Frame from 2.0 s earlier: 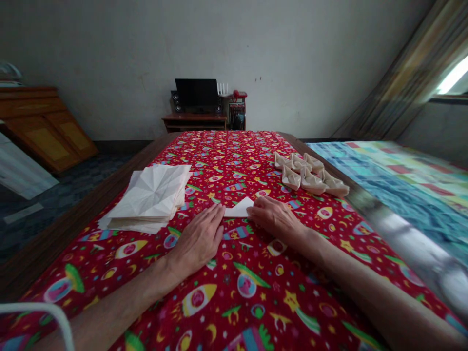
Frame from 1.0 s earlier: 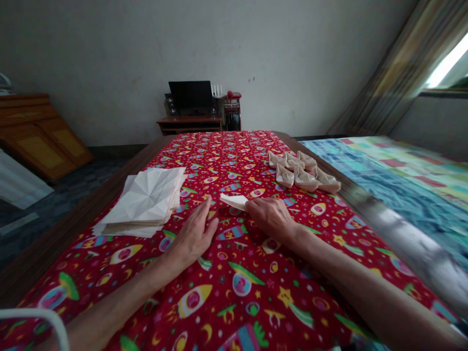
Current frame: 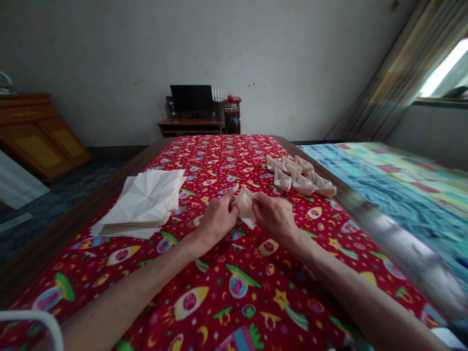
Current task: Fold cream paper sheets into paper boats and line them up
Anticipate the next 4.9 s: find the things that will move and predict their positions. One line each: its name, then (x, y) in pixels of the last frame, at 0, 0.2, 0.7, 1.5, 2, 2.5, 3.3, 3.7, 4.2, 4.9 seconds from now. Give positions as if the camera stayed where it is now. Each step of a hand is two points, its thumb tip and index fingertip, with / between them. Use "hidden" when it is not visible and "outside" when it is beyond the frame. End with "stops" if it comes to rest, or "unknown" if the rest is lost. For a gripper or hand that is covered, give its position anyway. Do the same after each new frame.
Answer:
folded cream paper sheet: (245, 207) (243, 211) (244, 214) (244, 219) stops
left hand: (234, 205)/(237, 191) (232, 207)/(238, 203) (240, 207)/(243, 211) (233, 218)/(248, 206) (233, 220)/(242, 212) (234, 230)/(242, 231) (233, 219)/(234, 221) (232, 214)/(230, 219) stops
right hand: (255, 203)/(256, 206) (256, 207)/(257, 210) (249, 208)/(251, 205) (254, 215)/(246, 212) (257, 220)/(248, 213) (257, 224)/(251, 220) (254, 221)/(253, 224) (256, 217)/(257, 223) (255, 217)/(256, 219) (255, 215)/(256, 217)

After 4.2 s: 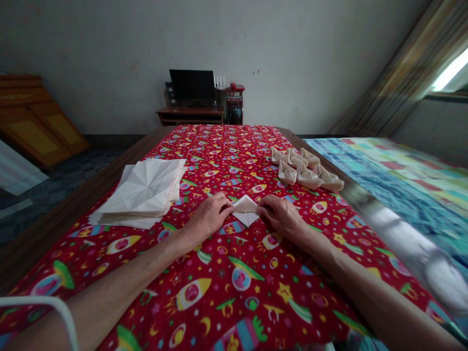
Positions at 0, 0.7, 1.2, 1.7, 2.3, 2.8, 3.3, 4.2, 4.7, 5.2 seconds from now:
folded cream paper sheet: (246, 210) (245, 210) (246, 211) (246, 210) (247, 211) (247, 208) (246, 211) (248, 204) (252, 203) (250, 217)
left hand: (232, 208)/(232, 212) (233, 207)/(230, 212) (233, 206)/(229, 210) (237, 205)/(234, 201) (245, 230)/(252, 216) (245, 231)/(253, 214) (234, 229)/(240, 211) (248, 191)/(244, 203) (247, 216)/(254, 200) (240, 222)/(247, 218)
right hand: (259, 209)/(259, 212) (259, 207)/(259, 210) (258, 206)/(261, 209) (258, 207)/(260, 209) (259, 206)/(261, 211) (253, 230)/(243, 212) (262, 232)/(253, 214) (246, 205)/(249, 204) (259, 197)/(260, 205) (267, 218)/(262, 221)

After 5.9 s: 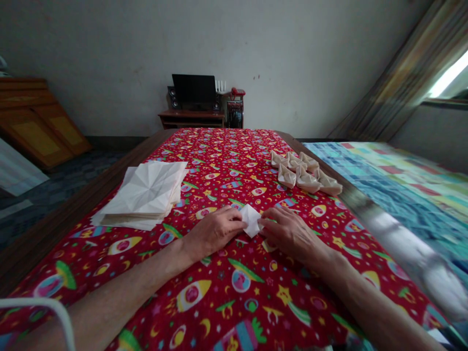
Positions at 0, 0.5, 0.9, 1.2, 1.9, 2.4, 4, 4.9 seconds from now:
folded cream paper sheet: (250, 220) (247, 215) (246, 214) (247, 214) (249, 212) (248, 212) (242, 213) (243, 212)
left hand: (243, 228)/(248, 229) (239, 221)/(237, 224) (236, 214)/(231, 220) (237, 216)/(232, 217) (248, 237)/(257, 221) (244, 237)/(253, 221) (243, 217)/(242, 211) (242, 216)/(244, 205)
right hand: (263, 230)/(262, 230) (259, 220)/(258, 226) (257, 215)/(260, 219) (257, 215)/(260, 219) (257, 214)/(259, 215) (266, 242)/(248, 222) (250, 219)/(249, 215) (252, 217)/(252, 220)

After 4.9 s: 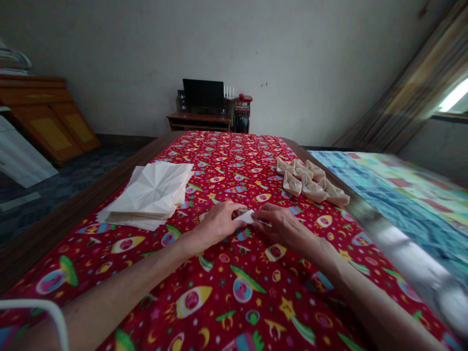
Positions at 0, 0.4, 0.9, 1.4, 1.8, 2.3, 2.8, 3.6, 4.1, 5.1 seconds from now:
folded cream paper sheet: (246, 217) (246, 213) (248, 213) (247, 210) (248, 209) (251, 219) (252, 221) (252, 221) (253, 225) (253, 225)
left hand: (246, 222)/(248, 210) (251, 217)/(252, 204) (250, 217)/(253, 206) (253, 214)/(245, 194) (248, 215)/(250, 213) (245, 216)/(252, 210) (243, 220)/(255, 213) (244, 219)/(255, 210) (249, 223)/(253, 221) (245, 220)/(241, 224)
right hand: (256, 224)/(256, 226) (257, 222)/(256, 223) (257, 223)/(255, 225) (261, 219)/(260, 225) (256, 220)/(256, 222) (261, 218)/(261, 222) (262, 218)/(258, 219) (260, 220)/(256, 217) (269, 229)/(258, 222) (264, 222)/(264, 228)

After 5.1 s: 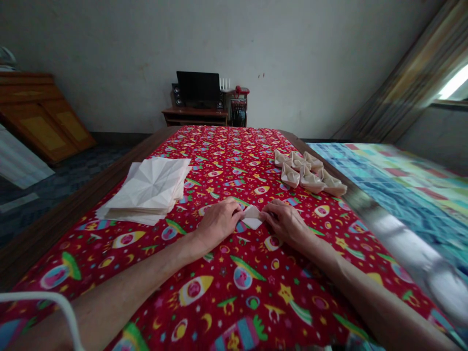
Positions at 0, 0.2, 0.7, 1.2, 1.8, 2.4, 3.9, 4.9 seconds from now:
folded cream paper sheet: (252, 217) (251, 217) (251, 217) (250, 208) (245, 208) (250, 222) stops
left hand: (244, 213)/(240, 217) (245, 213)/(239, 217) (247, 214)/(237, 217) (244, 212)/(235, 212) (240, 204)/(240, 208) (243, 222)/(241, 225) (245, 222)/(237, 226) (239, 221)/(229, 223)
right hand: (263, 214)/(263, 220) (260, 216)/(263, 219) (253, 211)/(263, 215) (260, 211)/(263, 216) (255, 206)/(257, 212) (260, 228)/(258, 230) (250, 220)/(257, 223) (254, 219)/(260, 224)

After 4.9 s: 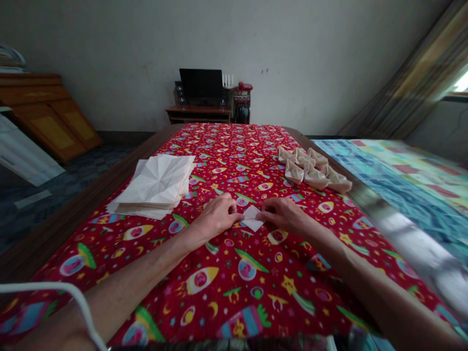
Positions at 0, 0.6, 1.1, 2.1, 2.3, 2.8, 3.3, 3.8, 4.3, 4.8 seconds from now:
folded cream paper sheet: (252, 218) (249, 221) (253, 223) (249, 203) (249, 210) (256, 210) (256, 211) (253, 211) (250, 212) (249, 211)
left hand: (243, 216)/(233, 218) (246, 211)/(242, 213) (253, 211)/(254, 209) (226, 193)/(227, 198) (226, 201)/(226, 207) (251, 226)/(261, 209) (254, 230)/(262, 215) (247, 230)/(256, 216) (232, 226)/(242, 215) (241, 212)/(245, 203)
right hand: (258, 215)/(264, 219) (259, 218)/(260, 221) (255, 209)/(257, 216) (273, 199)/(273, 206) (272, 205)/(273, 210) (272, 206)/(272, 209) (272, 213)/(263, 209) (268, 243)/(257, 217) (274, 239)/(262, 220) (267, 213)/(263, 202)

